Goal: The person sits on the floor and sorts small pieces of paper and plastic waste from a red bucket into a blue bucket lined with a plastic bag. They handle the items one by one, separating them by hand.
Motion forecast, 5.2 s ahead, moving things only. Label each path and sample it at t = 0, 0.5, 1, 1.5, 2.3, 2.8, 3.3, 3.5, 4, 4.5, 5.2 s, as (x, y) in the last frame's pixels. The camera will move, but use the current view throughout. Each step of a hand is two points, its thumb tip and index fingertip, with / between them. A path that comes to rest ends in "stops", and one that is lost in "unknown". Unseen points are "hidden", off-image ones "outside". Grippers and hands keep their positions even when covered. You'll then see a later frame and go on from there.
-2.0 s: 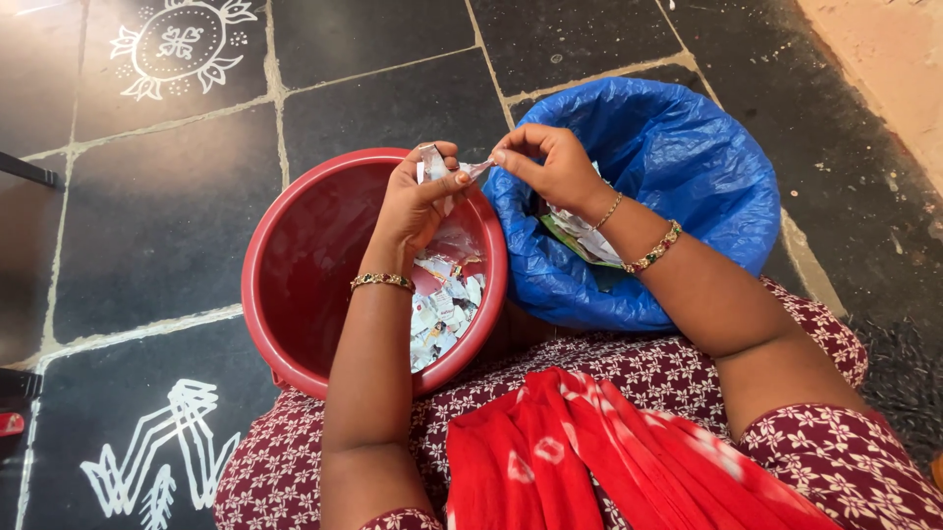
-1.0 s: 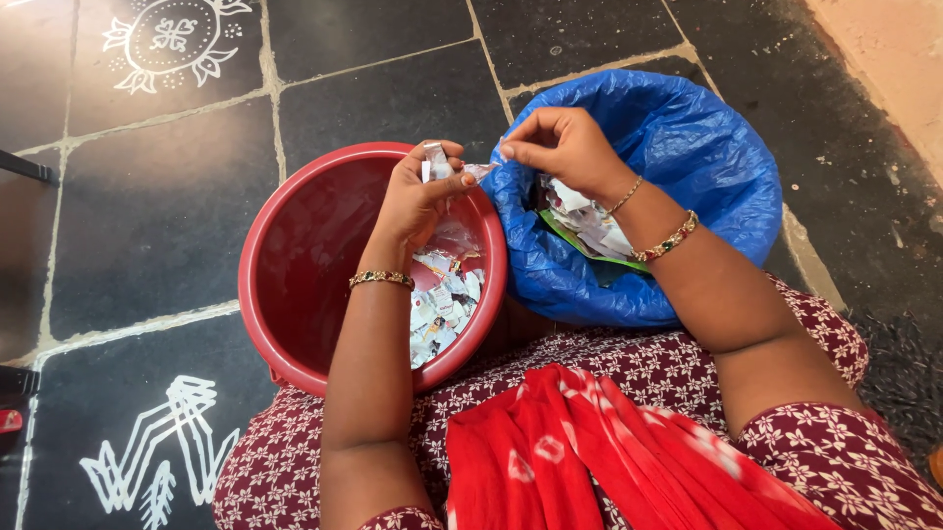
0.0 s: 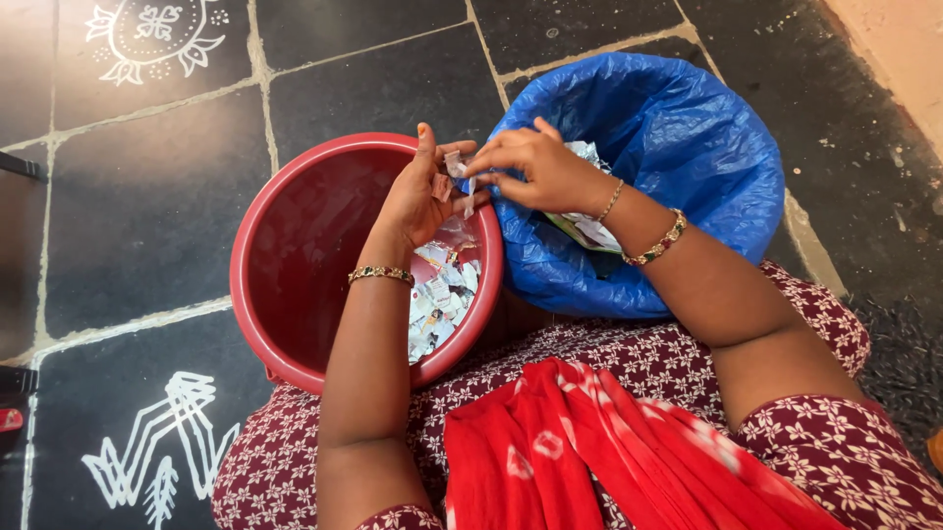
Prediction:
white paper strip: (463, 174) (479, 158) (487, 166) (486, 166) (489, 174) (507, 150) hidden hidden hidden hidden hidden
blue wrapper strip: (463, 185) (463, 190) hidden hidden hidden (449, 180) (482, 166) (485, 174) (488, 154) (483, 139) (465, 141)
left hand: (419, 126)/(474, 146) (474, 162)/(477, 158) (479, 176)/(476, 162) (479, 169)/(478, 157) (479, 167)/(480, 164) (457, 147)/(473, 154) (479, 171)/(492, 160) (482, 179)/(496, 165) (476, 162)/(481, 161) (468, 155)/(470, 153) (450, 144)/(451, 145)
right hand: (494, 185)/(475, 181) (525, 155)/(490, 152) (505, 141)/(500, 135) (496, 156)/(490, 154) (497, 164)/(499, 164) (516, 141)/(518, 137) (525, 137)/(524, 130) (497, 167)/(496, 155) (505, 144)/(506, 134) (499, 154)/(502, 151) (499, 147)/(504, 122)

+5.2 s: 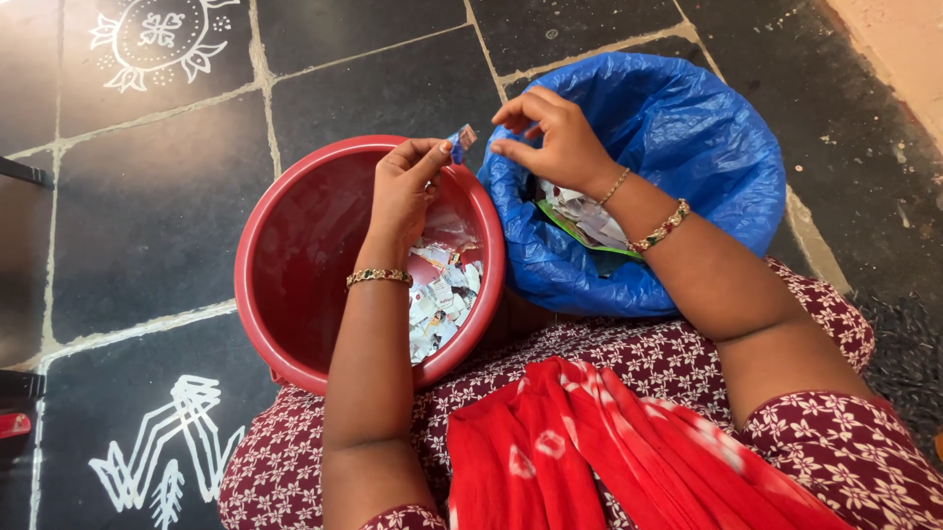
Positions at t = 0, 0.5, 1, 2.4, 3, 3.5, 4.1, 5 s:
blue wrapper strip: (461, 143) (473, 134) (482, 126) hidden hidden hidden hidden hidden
small pink and white paper scrap: hidden hidden hidden (461, 198) (469, 159) (483, 165) (487, 162) (547, 120)
left hand: (446, 147)/(448, 147) (445, 148)/(450, 146) (437, 146)/(442, 153) (413, 126)/(482, 139) (461, 162)/(460, 144) (477, 177)/(474, 144) (468, 163)/(476, 152) (461, 160)/(464, 151)
right hand: (495, 148)/(500, 123) (508, 125)/(510, 117) (521, 111)/(525, 101) (475, 211)/(460, 183) (491, 174)/(485, 171) (492, 155)/(492, 142) (501, 151)/(483, 147) (550, 115)/(544, 114)

